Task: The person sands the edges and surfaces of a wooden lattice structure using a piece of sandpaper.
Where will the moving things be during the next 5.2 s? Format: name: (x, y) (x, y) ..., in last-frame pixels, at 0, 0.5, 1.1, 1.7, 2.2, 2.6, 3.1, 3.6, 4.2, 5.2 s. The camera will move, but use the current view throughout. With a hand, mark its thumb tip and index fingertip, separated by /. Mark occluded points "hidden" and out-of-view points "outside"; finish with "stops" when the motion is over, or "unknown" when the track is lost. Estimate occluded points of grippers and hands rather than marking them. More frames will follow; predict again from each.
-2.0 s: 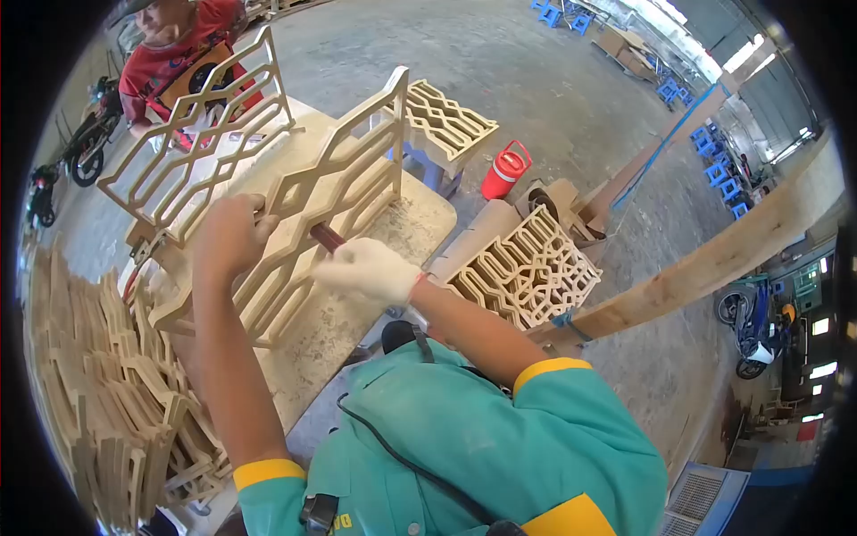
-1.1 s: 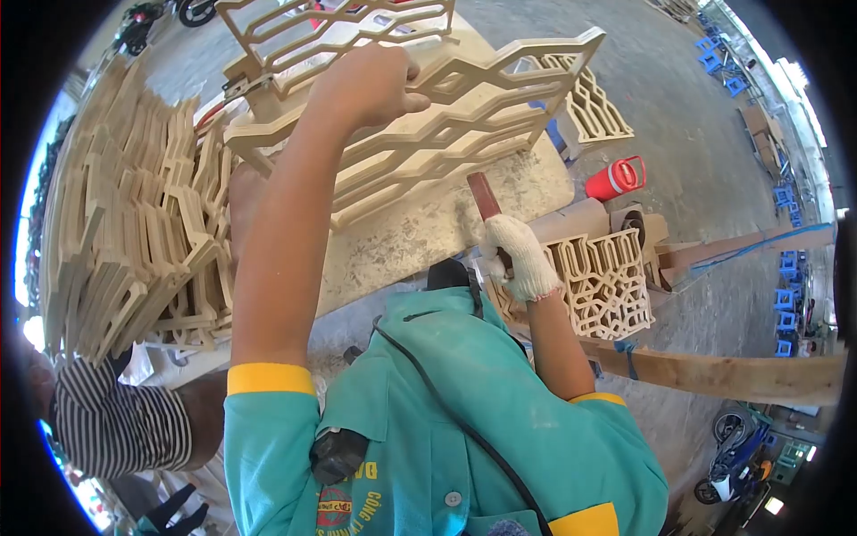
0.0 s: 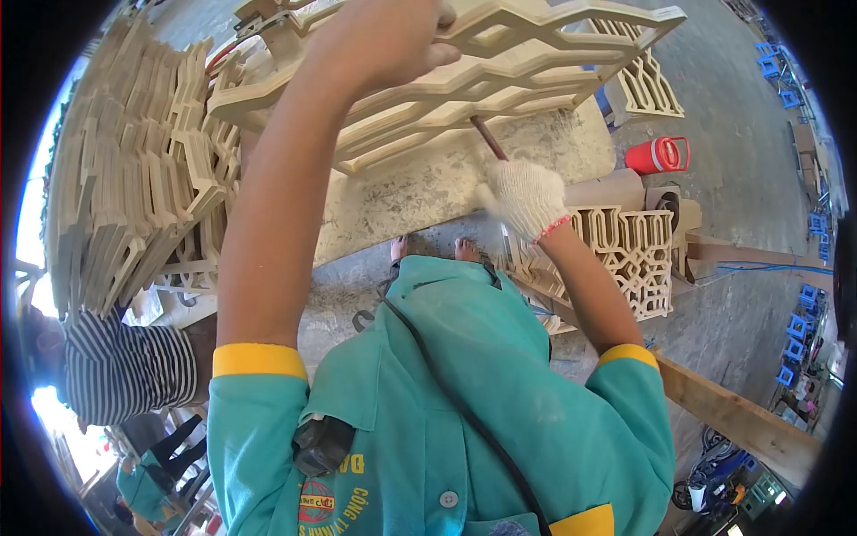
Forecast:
wooden lattice panel: (469, 80) (457, 72) (502, 76) (451, 59) (469, 69) (466, 72) (463, 74) (484, 78) (467, 74) (454, 82)
reddish-brown sandpaper stick: (491, 142) (471, 129) (505, 131) (478, 130) (470, 135) hidden hidden hidden (485, 145) (494, 148)
left hand: (444, 55)/(425, 37) (441, 46)/(417, 35) (435, 40)/(416, 21) (426, 27)/(422, 26) (443, 43)/(434, 20) (443, 45)/(430, 20) (451, 48)/(438, 19) (464, 17)/(457, 12) (445, 53)/(416, 34) (433, 48)/(401, 32)
right hand: (487, 190)/(506, 191) (474, 142)/(479, 163) (493, 138)/(490, 168) (479, 154)/(494, 166) (500, 121)/(510, 153) (487, 131)/(507, 161) (484, 177)/(489, 152) (474, 174)/(488, 125) (484, 177)/(505, 170) (497, 184)/(512, 187)

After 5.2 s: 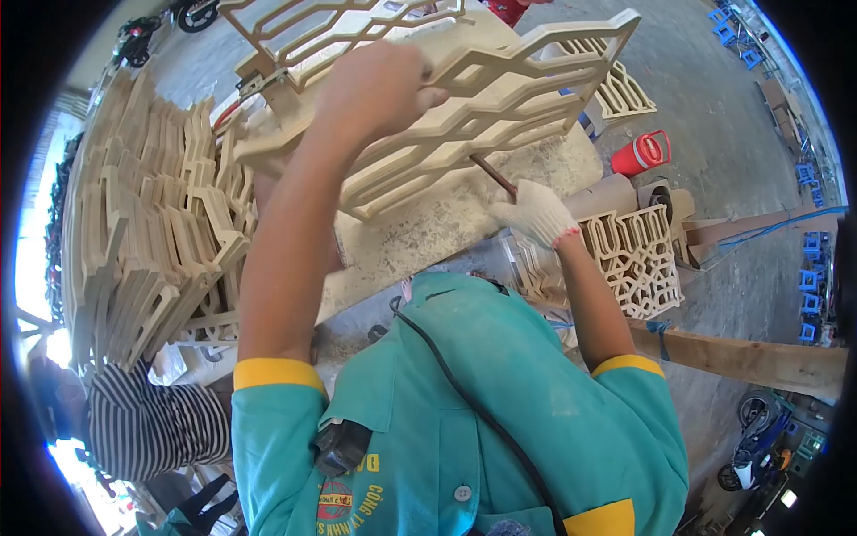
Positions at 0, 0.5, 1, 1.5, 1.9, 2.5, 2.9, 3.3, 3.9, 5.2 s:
wooden lattice panel: (458, 121) (449, 78) (428, 89) (424, 96) (424, 95) (446, 79) (498, 66) (472, 88) (471, 54) (557, 79)
reddish-brown sandpaper stick: (494, 176) (513, 130) (509, 127) (514, 122) (511, 131) (505, 179) (526, 169) (537, 181) (524, 138) (568, 147)
left hand: (437, 93)/(407, 82) (366, 176)/(341, 156) (356, 187)/(337, 176) (370, 195)/(344, 186) (368, 200)/(344, 188) (387, 179)/(367, 172) (440, 158)/(422, 152) (426, 104)/(423, 103) (439, 102)/(424, 89) (534, 173)/(526, 148)
right hand: (503, 207)/(516, 208) (515, 164)/(531, 158) (514, 173)/(527, 167) (518, 165)/(531, 157) (516, 174)/(536, 176) (499, 239)/(515, 213) (519, 235)/(558, 218) (520, 239)/(541, 216) (523, 186)/(550, 174) (558, 181)/(577, 174)

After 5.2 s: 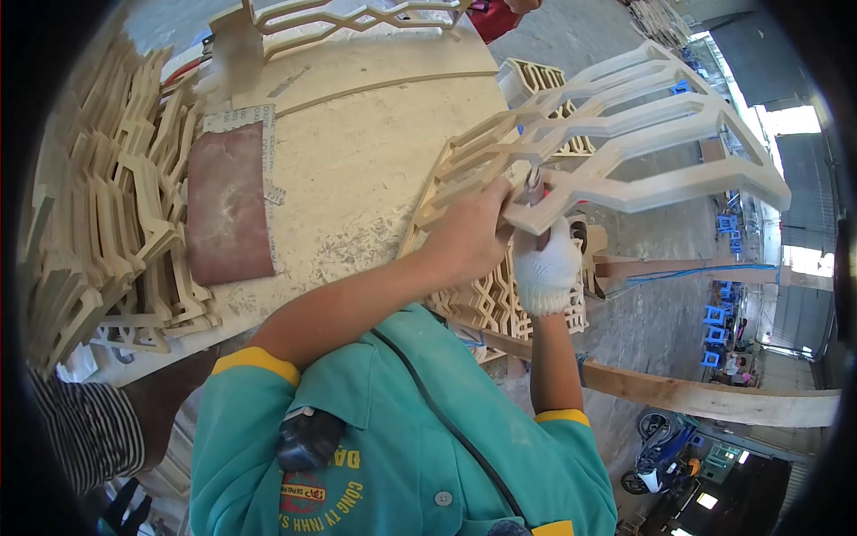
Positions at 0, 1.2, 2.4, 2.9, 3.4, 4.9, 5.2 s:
wooden lattice panel: (556, 141) (432, 90) (510, 173) (510, 150) (497, 138) (502, 146) (516, 124)
reddish-brown sandpaper stick: (536, 198) (431, 181) (491, 221) (465, 202) (463, 204) (483, 217) (502, 197)
left hand: (507, 222)/(505, 197) (406, 172)/(409, 154) (445, 214)/(457, 191) (440, 203)/(446, 186) (426, 195)/(436, 174) (439, 201)/(443, 177) (449, 165)/(453, 139)
right hand: (519, 228)/(537, 224) (455, 210)/(471, 204) (473, 236)/(489, 235) (443, 232)/(463, 225) (436, 233)/(458, 235) (455, 244)/(475, 243) (459, 233)/(489, 210)

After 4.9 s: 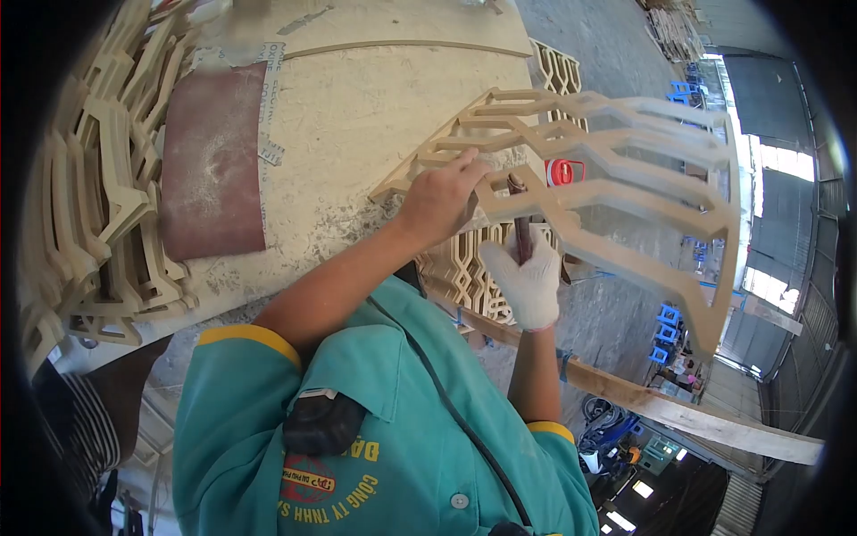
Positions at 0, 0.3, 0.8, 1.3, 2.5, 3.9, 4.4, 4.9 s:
wooden lattice panel: (552, 150) (576, 135) (548, 134) (529, 129) (509, 122) (489, 115) stops
reddish-brown sandpaper stick: (521, 221) (549, 208) (590, 240) (588, 209) (594, 158) (591, 136) (590, 147) (590, 156)
left hand: (473, 192)/(485, 169) (508, 165)/(518, 138) (574, 130)/(574, 126) (554, 129)/(558, 120) (559, 120)/(555, 107) (569, 514)/(566, 460) outside outside
right hand: (489, 245)/(506, 246) (500, 238)/(530, 216) (543, 275)/(577, 244) (566, 243)/(588, 232) (577, 192)/(598, 195) (570, 185)/(592, 179) (567, 194)/(591, 186) (567, 199)/(589, 191)

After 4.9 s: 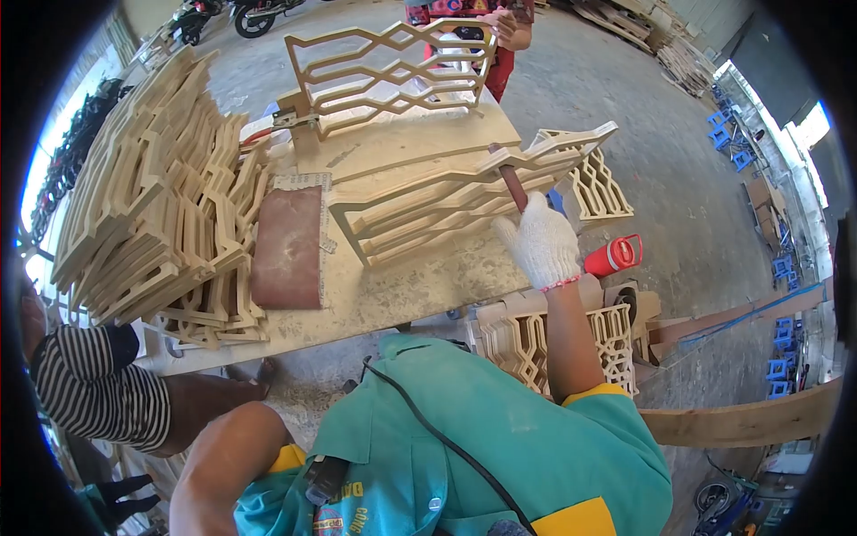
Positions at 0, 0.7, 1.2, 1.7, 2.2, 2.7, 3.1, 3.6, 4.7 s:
wooden lattice panel: (469, 197) (469, 197) (469, 197) (469, 197) (469, 197) (469, 197) (481, 191) (489, 183) (480, 180)
reddish-brown sandpaper stick: (513, 184) (513, 184) (516, 183) (517, 187) (512, 191) (505, 196) (515, 205) (502, 181) (497, 174)

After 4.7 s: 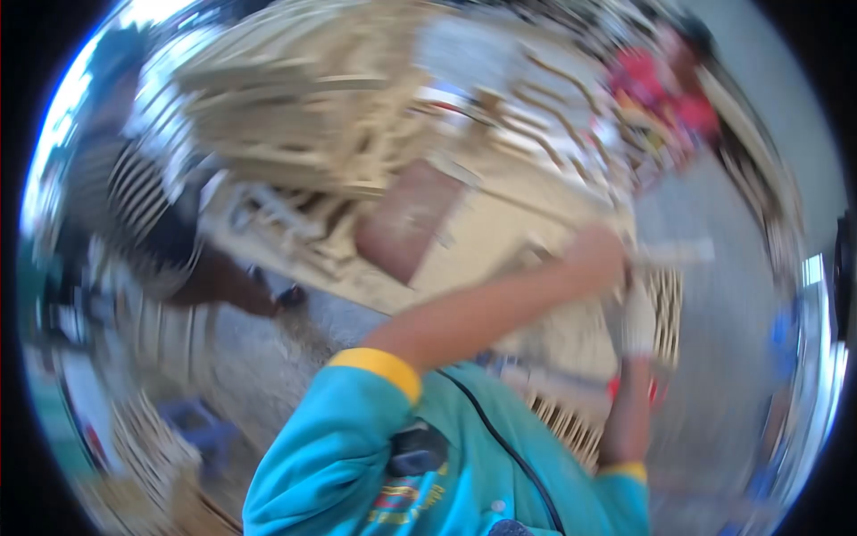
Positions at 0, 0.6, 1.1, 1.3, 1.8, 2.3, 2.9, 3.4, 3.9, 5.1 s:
wooden lattice panel: (603, 268) (594, 267) (595, 267) (592, 265) (599, 270) (592, 297) (594, 295) (593, 299) (596, 305) (598, 306)
reddish-brown sandpaper stick: (627, 275) (640, 276) (631, 277) (633, 269) (639, 312) (635, 326) (635, 285) (634, 290) (632, 327) (633, 323)
left hand: (609, 265)/(603, 263) (616, 254)/(597, 241) (615, 255)/(596, 241) (613, 248)/(594, 235) (618, 264)/(597, 248) (614, 286)/(598, 267) (614, 294)/(598, 277) (613, 290)/(598, 272) (613, 299)/(597, 280) (612, 304)/(597, 285)
right hand: (614, 297)/(625, 270) (629, 301)/(639, 305) (622, 311)/(632, 314) (618, 303)/(635, 304) (631, 338)/(643, 314) (606, 366)/(619, 359) (610, 334)/(623, 323) (606, 335)/(617, 331) (610, 362)/(618, 364) (609, 351)/(619, 372)

